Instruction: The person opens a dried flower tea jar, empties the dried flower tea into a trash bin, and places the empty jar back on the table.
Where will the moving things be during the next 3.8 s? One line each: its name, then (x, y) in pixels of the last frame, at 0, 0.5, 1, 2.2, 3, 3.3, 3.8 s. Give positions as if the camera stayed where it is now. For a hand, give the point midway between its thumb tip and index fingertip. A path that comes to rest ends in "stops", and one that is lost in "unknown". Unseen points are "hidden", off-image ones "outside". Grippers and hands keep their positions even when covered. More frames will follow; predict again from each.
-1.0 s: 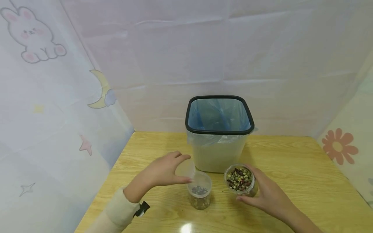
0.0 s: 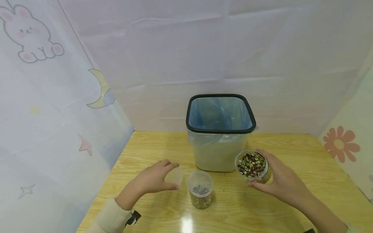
clear plastic jar of dried flower tea: (253, 166) (260, 160) (264, 152) (267, 130) (263, 115) (262, 110) (259, 107)
round translucent plastic lid: (174, 177) (173, 185) (173, 190) (171, 192) (172, 188) stops
left hand: (182, 177) (181, 184) (181, 191) (180, 194) (181, 190) stops
right hand: (256, 166) (263, 160) (267, 154) (267, 132) (266, 116) (264, 111) (262, 109)

